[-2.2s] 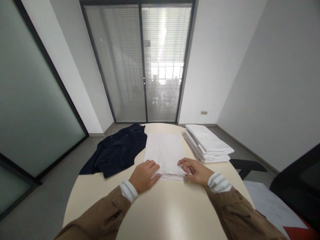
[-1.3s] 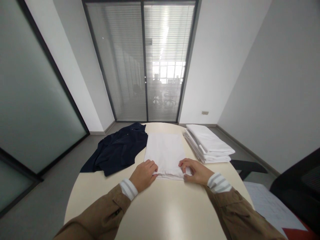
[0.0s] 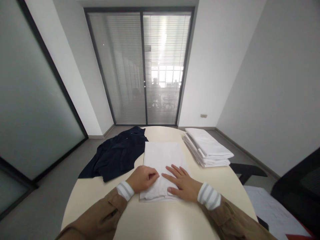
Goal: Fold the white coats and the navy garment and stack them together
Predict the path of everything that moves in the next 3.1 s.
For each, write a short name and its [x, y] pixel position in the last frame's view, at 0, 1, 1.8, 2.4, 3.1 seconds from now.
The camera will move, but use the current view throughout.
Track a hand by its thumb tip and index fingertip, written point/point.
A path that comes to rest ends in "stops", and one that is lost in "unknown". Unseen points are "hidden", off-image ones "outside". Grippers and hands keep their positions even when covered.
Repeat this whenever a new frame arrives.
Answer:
folded white coat: [163, 167] [168, 181] stops
left hand: [158, 177]/[158, 178] [167, 192]/[172, 177] [167, 176]/[168, 160] [180, 201]/[187, 196] [152, 160]/[148, 148]
right hand: [168, 191]/[163, 175] [169, 165]/[169, 153] [171, 161]/[173, 152] [172, 161]/[174, 152] [180, 156]/[183, 146]

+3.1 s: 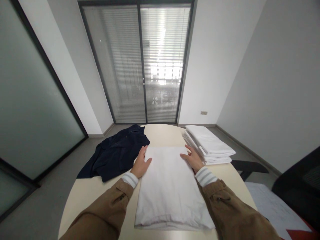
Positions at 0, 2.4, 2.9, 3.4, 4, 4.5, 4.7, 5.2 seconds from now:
folded white coat: [169, 180] [167, 171] [167, 170] [168, 170] [166, 172] [165, 161] stops
left hand: [152, 159]/[147, 146] [147, 153]/[147, 152] [146, 156]/[142, 157] [166, 177]/[169, 163] [165, 173]/[163, 159] [168, 165]/[163, 150] [170, 167]/[163, 150] unknown
right hand: [180, 154]/[184, 144] [182, 159]/[180, 155] [182, 159]/[184, 159] unknown

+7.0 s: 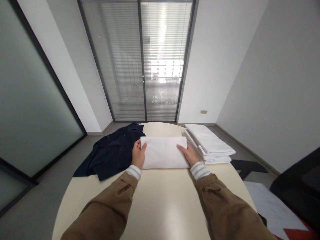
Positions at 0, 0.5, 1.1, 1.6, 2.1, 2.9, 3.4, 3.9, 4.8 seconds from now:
folded white coat: [164, 152] [163, 152] [169, 138] [209, 125] [208, 132] [206, 134] [210, 136] stops
navy buttoned garment: [114, 150] [114, 150] [114, 150] [114, 150] [114, 150] [114, 150] [114, 150] [121, 153] [131, 153]
left hand: [146, 143]/[142, 140] [142, 141]/[140, 138] [135, 142]/[139, 139] [141, 144]/[147, 143] [150, 147]/[152, 147] [153, 150]/[153, 148] [147, 152]/[144, 146] [158, 157]/[154, 153] [162, 175]/[156, 163]
right hand: [177, 146]/[178, 142] [175, 154]/[173, 147] [182, 141]/[184, 133] [212, 132]/[217, 131] [218, 136]/[243, 134] [188, 140]/[190, 130] [180, 142]/[180, 134] [167, 155]/[163, 149] [172, 151]/[174, 144]

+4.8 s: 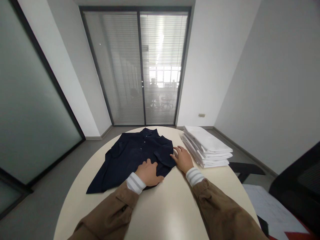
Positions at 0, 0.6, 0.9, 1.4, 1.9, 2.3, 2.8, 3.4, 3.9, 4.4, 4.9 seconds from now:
navy buttoned garment: [133, 157] [140, 153] [143, 150] [147, 148] [148, 147] [148, 147] [149, 148] [150, 149] [151, 153] [154, 159] [155, 160]
left hand: [163, 179]/[157, 167] [161, 165]/[163, 155] [156, 165]/[161, 152] [151, 152]/[152, 153] [151, 152]/[152, 150] [156, 160]/[155, 156] [146, 156]/[150, 151] [150, 161]/[150, 157] [147, 163]/[152, 157] [149, 173]/[150, 163] [150, 168]/[152, 161]
right hand: [172, 154]/[173, 148] [164, 164]/[164, 164] [174, 151]/[172, 152] [166, 159]/[166, 148] [174, 148]/[170, 146] [164, 161]/[170, 141] [174, 149]/[173, 142] [167, 160]/[178, 140] [181, 145]/[187, 135] [179, 152]/[174, 150] [160, 183]/[157, 183]

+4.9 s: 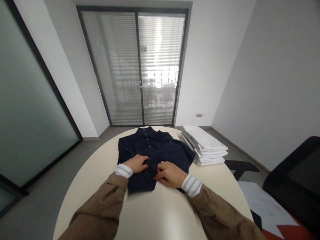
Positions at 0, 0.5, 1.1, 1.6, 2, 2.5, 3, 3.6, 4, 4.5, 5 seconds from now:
navy buttoned garment: [153, 158] [153, 160] [154, 162] [153, 156] [153, 156] [153, 156] [151, 166] [152, 171] [152, 173] stops
left hand: [148, 166]/[150, 159] [143, 161]/[151, 161] [148, 176]/[149, 157] [144, 160]/[141, 163] [144, 179]/[148, 173] [134, 164]/[133, 167] [140, 180]/[141, 178] [129, 228]/[143, 203] [122, 182]/[125, 173] [155, 169]/[153, 155] [157, 173]/[154, 162]
right hand: [157, 180]/[155, 180] [157, 179]/[152, 179] [168, 164]/[165, 157] [168, 166]/[171, 155] [169, 164]/[170, 155] [170, 165]/[171, 156] [167, 176]/[172, 160] [171, 192]/[183, 181] [167, 206]/[165, 167] [164, 220]/[163, 173] [155, 167]/[156, 157]

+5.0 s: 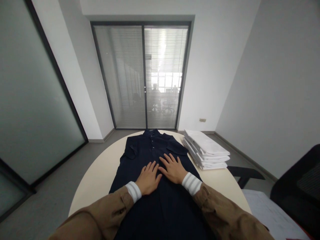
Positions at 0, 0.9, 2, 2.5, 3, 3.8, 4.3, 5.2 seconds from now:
navy buttoned garment: [156, 176] [156, 172] [154, 170] [155, 170] [155, 171] [155, 168] [155, 166] [155, 170]
left hand: [161, 174]/[158, 164] [147, 153]/[147, 149] [147, 154]/[147, 150] [147, 156]/[148, 151] [149, 158]/[149, 151] [147, 157]/[146, 147] [147, 156]/[147, 147] [135, 150]/[132, 146]
right hand: [159, 168]/[160, 159] [161, 173]/[161, 161] [170, 145]/[171, 140] [173, 147]/[173, 147] [168, 152]/[169, 147] [168, 141]/[173, 137] [167, 141]/[172, 137] [152, 154]/[157, 148]

